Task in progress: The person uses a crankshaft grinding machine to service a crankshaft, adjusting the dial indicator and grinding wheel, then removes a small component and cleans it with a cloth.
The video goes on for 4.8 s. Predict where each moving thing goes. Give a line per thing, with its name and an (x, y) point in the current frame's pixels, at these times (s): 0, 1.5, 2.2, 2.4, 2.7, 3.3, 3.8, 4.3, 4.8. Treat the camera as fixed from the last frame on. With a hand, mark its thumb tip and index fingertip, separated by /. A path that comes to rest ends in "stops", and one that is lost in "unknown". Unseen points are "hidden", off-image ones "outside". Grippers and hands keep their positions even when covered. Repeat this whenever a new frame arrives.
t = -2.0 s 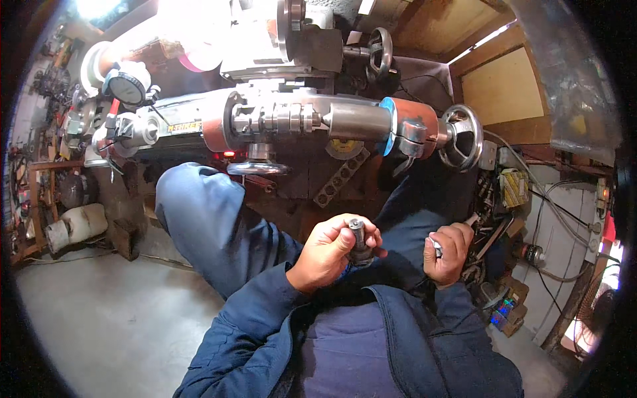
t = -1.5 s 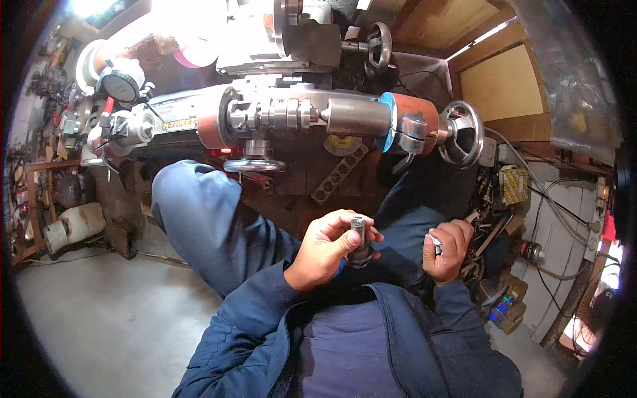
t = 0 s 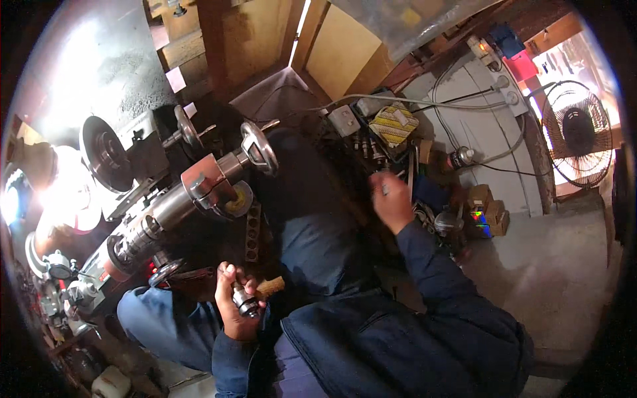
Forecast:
short steel camshaft: (244, 299) (109, 301) (103, 288) (102, 286) (101, 288) (98, 283) stops
left hand: (229, 267)/(229, 268) (115, 297)/(118, 286) (108, 268)/(107, 263) (108, 264)/(106, 260) (111, 270)/(101, 264) (104, 268)/(102, 258) (81, 330)/(81, 325) (65, 312)/(68, 294) (69, 323)/(75, 304)
right hand: (373, 179)/(375, 175) (179, 298)/(153, 271) (199, 292)/(177, 271) (197, 302)/(172, 284) (138, 292)/(118, 287) (113, 270)/(103, 252) (114, 268)/(103, 254) (116, 265)/(105, 250) (115, 266)/(105, 249)

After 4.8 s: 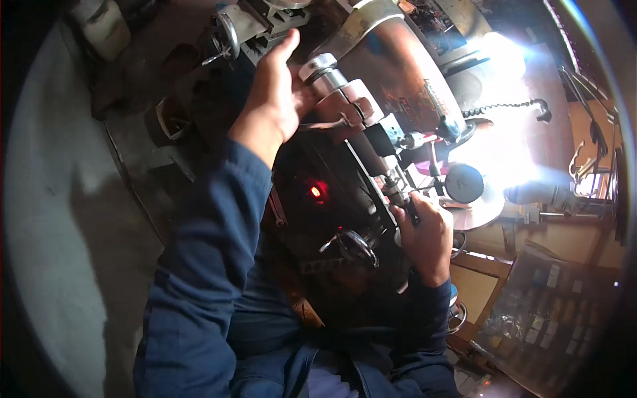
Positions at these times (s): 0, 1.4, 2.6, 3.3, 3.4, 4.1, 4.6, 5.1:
dial indicator on red arm: (464, 183) (459, 179) (455, 164) (454, 158) (451, 160) (452, 161) (449, 172) (444, 174)
knurled steel tailstock knob: (320, 73) (333, 73) hidden (318, 65) (308, 67) (328, 70) (326, 75) (327, 78)
left hand: (287, 34)/(315, 65) (453, 140)/(454, 117) (425, 119)/(416, 99) (320, 48)/(324, 53) (316, 45)/(313, 53) (317, 45)/(330, 49) (325, 48)/(329, 49) (327, 56)/(327, 52)
right hand: (398, 211)/(413, 198) (425, 176)/(420, 176) (425, 169)/(430, 157) (420, 162)/(433, 144) (416, 163)/(428, 144) (420, 164)/(423, 149) (420, 170)/(421, 152) (417, 173)/(419, 156)

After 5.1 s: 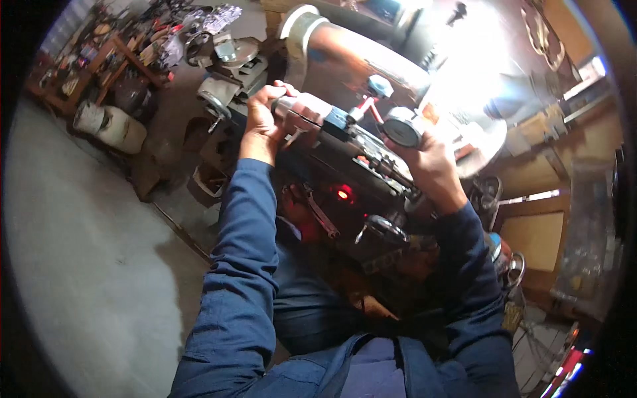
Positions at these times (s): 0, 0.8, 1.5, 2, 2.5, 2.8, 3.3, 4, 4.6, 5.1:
dial indicator on red arm: (402, 130) (401, 118) (406, 112) (400, 111) (392, 112) (390, 112) (392, 110) (383, 109) (386, 109) (398, 113)
left hand: (277, 89)/(278, 85) (389, 73)/(371, 63) (383, 82)/(368, 66) (367, 82)/(370, 75) (365, 79)/(364, 68) (361, 81)/(358, 76) (363, 80)/(359, 74) (362, 87)/(360, 79) (361, 53)/(355, 50) (236, 89)/(239, 92)
right hand: (388, 142)/(386, 126) (387, 131)/(399, 103) (395, 118)/(395, 111) (392, 118)/(393, 105) (390, 118)/(394, 104) (390, 117)/(392, 104) (387, 116)/(394, 100) (381, 117)/(393, 101) (377, 121)/(390, 100) (377, 150)/(390, 134)

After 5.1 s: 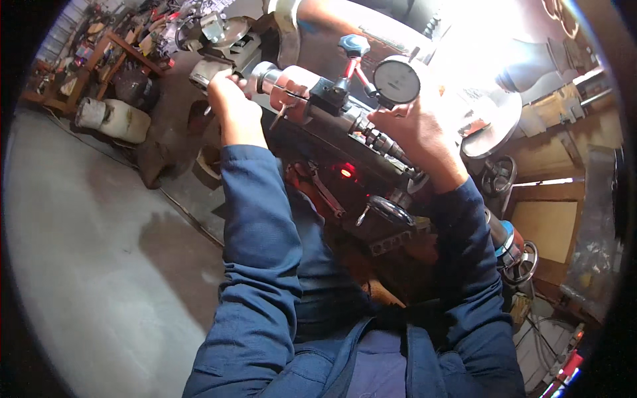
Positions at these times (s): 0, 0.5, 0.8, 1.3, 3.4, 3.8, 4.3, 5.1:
knurled steel tailstock knob: (262, 78) (266, 77) (268, 76) (268, 76) (261, 70) (265, 69) (274, 70) (261, 78)
left hand: (224, 69)/(228, 72) (255, 61)/(269, 58) (257, 60)/(271, 57) (255, 60)/(268, 58) (221, 67)/(244, 56) (238, 62)/(258, 58) (241, 66)/(251, 64) (348, 132)/(352, 110)
right hand: (374, 123)/(389, 106) (503, 166)/(516, 134) (544, 253)/(543, 246) (521, 260)/(520, 253) (234, 64)/(248, 44) (237, 60)/(249, 66) (246, 67)/(254, 45) (380, 159)/(394, 143)

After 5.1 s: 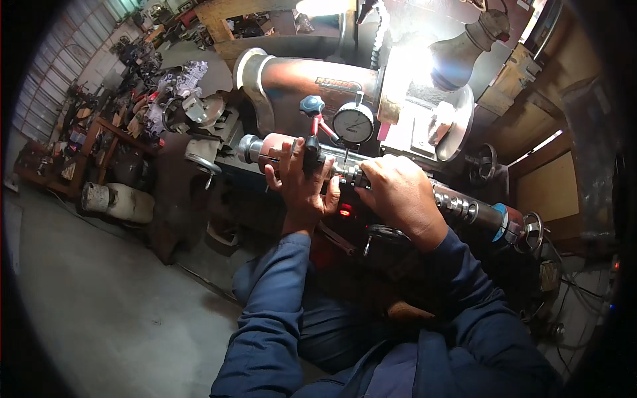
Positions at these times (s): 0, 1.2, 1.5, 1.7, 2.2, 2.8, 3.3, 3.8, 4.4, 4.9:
short steel camshaft: (358, 176) (368, 179) (368, 179) (368, 179) (368, 179) (368, 179) (368, 179) (368, 179) (372, 179) (366, 179)
left hand: (333, 177)/(330, 158) (253, 128)/(260, 137) (249, 144)/(257, 129) (255, 134)/(253, 131) (229, 132)/(237, 134) (234, 110)/(259, 131) (259, 126)/(262, 141) (259, 126)/(265, 138) (280, 156)/(274, 144) (335, 174)/(329, 152)
right hand: (365, 192)/(373, 174) (378, 195)/(385, 161) (520, 195)/(530, 170) (547, 214)/(550, 202) (540, 219)/(539, 214) (544, 236)/(539, 240) (536, 244)/(536, 243) (541, 238)/(539, 233) (377, 188)/(383, 158) (371, 190)/(375, 170)

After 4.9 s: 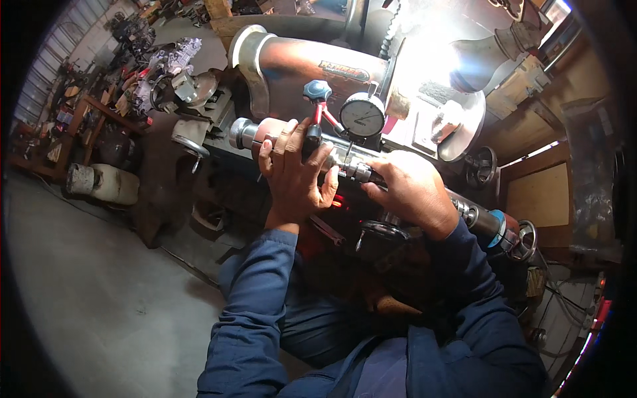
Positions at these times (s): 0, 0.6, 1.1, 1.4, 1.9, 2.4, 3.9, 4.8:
left hand: (332, 166)/(329, 142) (229, 122)/(242, 115) (233, 119)/(241, 112) (235, 112)/(240, 116) (216, 115)/(217, 114) (218, 111)/(222, 110) (253, 117)/(253, 122) (327, 172)/(308, 147)
right hand: (370, 186)/(375, 164) (442, 198)/(461, 151) (540, 233)/(541, 225) (525, 243)/(523, 234) (519, 253)/(522, 246) (542, 223)/(535, 229) (544, 211)/(545, 200) (378, 188)/(380, 171)

